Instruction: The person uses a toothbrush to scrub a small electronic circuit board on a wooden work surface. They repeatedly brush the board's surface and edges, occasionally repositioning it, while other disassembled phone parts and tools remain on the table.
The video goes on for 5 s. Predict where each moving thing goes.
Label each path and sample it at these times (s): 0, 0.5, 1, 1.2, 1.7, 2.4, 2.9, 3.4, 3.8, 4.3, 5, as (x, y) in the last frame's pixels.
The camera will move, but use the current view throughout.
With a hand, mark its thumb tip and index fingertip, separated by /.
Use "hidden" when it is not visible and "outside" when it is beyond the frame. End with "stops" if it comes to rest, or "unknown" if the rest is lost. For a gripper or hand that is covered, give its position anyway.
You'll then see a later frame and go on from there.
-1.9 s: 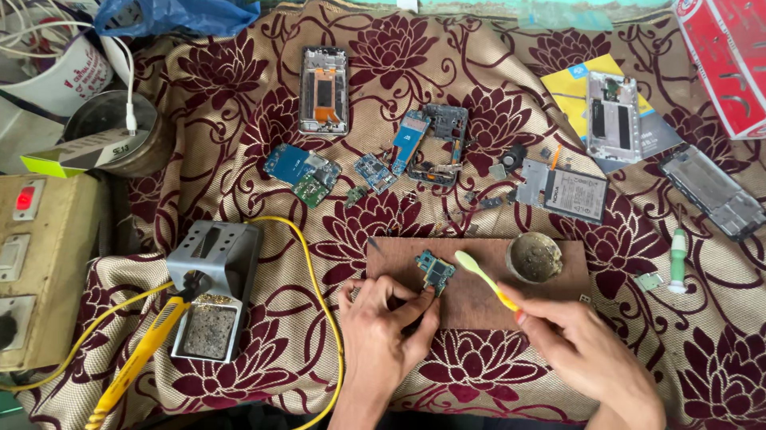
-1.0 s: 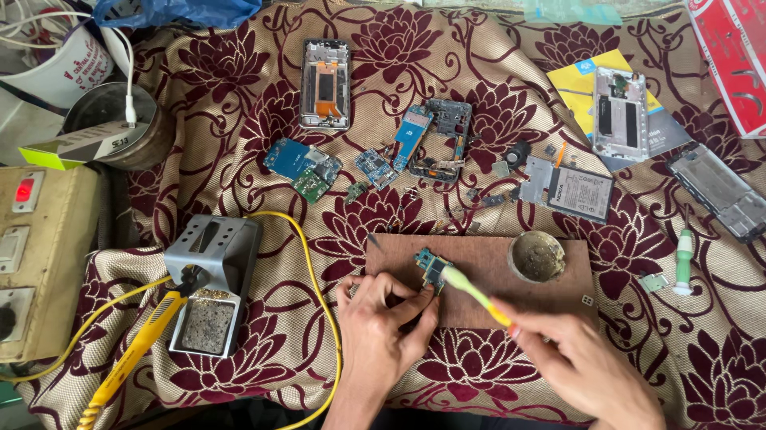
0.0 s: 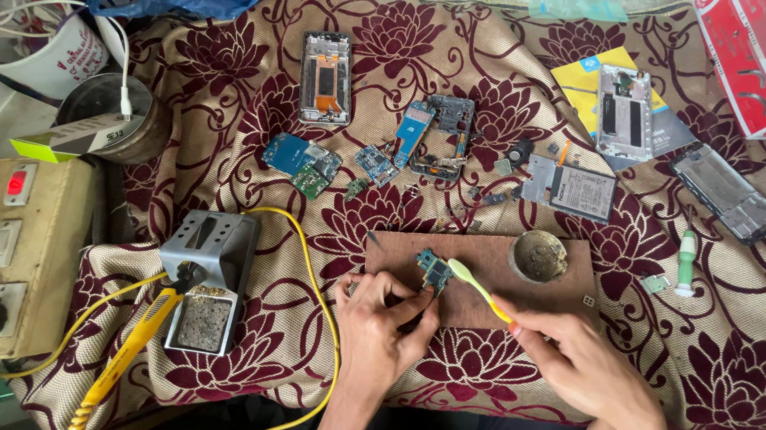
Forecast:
green and yellow toothbrush: (496, 308) (479, 304) (480, 330) (474, 306) (482, 310) (468, 307) (493, 320) (498, 325) (494, 332) (515, 291) (507, 280)
small blue-green circuit board: (433, 268) (448, 292) (447, 282) (449, 290) (450, 285) (447, 290) (448, 284) (447, 283) (445, 285) (450, 301) (444, 295)
left hand: (433, 309)/(429, 295) (434, 312)/(430, 298) (437, 307)/(433, 294) (437, 310)/(435, 297) (436, 309)/(435, 299) (435, 309)/(435, 297) (436, 307)/(433, 298) (434, 309)/(432, 298) (443, 315)/(431, 296) (434, 310)/(429, 287) (421, 295)/(424, 282)
right hand: (510, 326)/(498, 302) (499, 331)/(487, 302) (506, 365)/(482, 327) (504, 353)/(484, 321) (506, 355)/(494, 332) (496, 353)/(478, 310) (520, 364)/(497, 327) (527, 370)/(505, 334) (529, 384)/(508, 341) (520, 315)/(518, 285) (480, 313)/(492, 301)

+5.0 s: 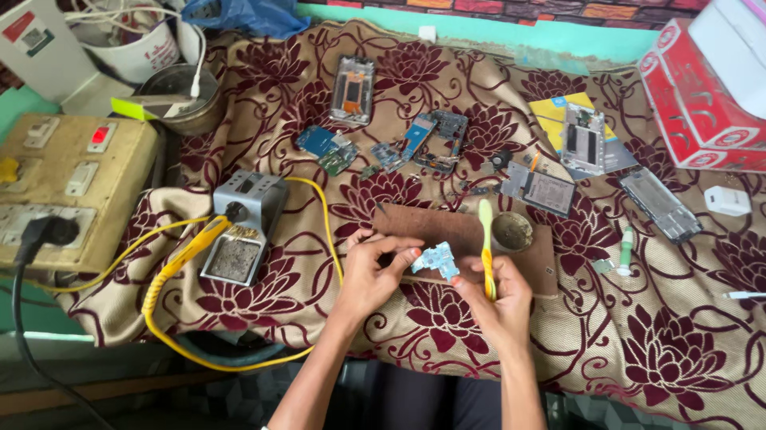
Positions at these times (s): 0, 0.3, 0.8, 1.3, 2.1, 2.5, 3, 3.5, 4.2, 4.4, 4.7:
green and yellow toothbrush: (487, 253) (486, 248) (469, 243) (477, 252) (489, 247) (490, 248) (487, 251) (522, 266) (484, 265) (465, 288) (457, 293)
small blue-green circuit board: (436, 259) (442, 258) (439, 262) (442, 261) (444, 255) (432, 238) (428, 242) (428, 242) (433, 255) (437, 257) (426, 264)
left hand: (418, 253)/(421, 244) (427, 263)/(425, 248) (426, 272)/(430, 256) (426, 277)/(427, 258) (430, 278)/(429, 255) (425, 261)/(418, 248) (305, 231)/(363, 195) (354, 246)/(389, 214) (423, 271)/(424, 253) (424, 273)/(430, 252) (432, 272)/(430, 252)
right hand: (464, 280)/(474, 272) (462, 271)/(468, 256) (460, 266)/(450, 273) (460, 268)/(456, 267) (465, 265)/(466, 250) (498, 262)/(474, 251) (495, 267)/(472, 260) (523, 272)/(508, 283) (494, 278)/(482, 251) (471, 302)/(469, 273) (463, 309)/(458, 284)

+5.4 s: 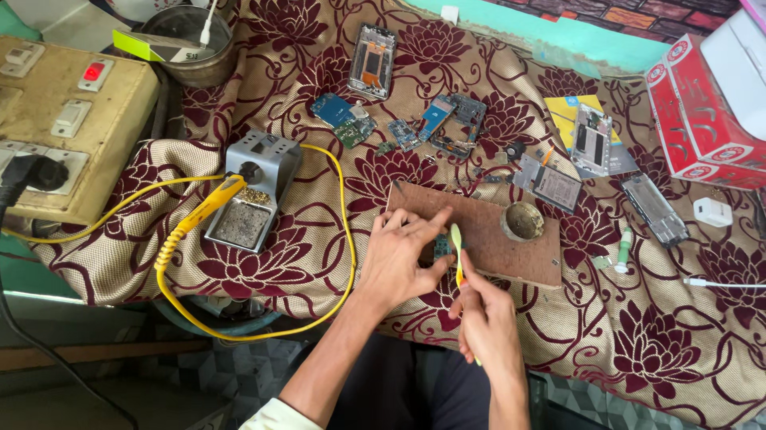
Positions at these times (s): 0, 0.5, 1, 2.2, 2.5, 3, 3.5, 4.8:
green and yellow toothbrush: (461, 277) (462, 271) (463, 273) (462, 265) (463, 261) (463, 269) (459, 263) (480, 277)
right hand: (468, 292)/(460, 255) (468, 283)/(462, 252) (471, 286)/(460, 250) (470, 285)/(462, 253) (476, 289)/(465, 247) (471, 283)/(461, 246) (481, 292)/(467, 255) (497, 300)/(483, 256)

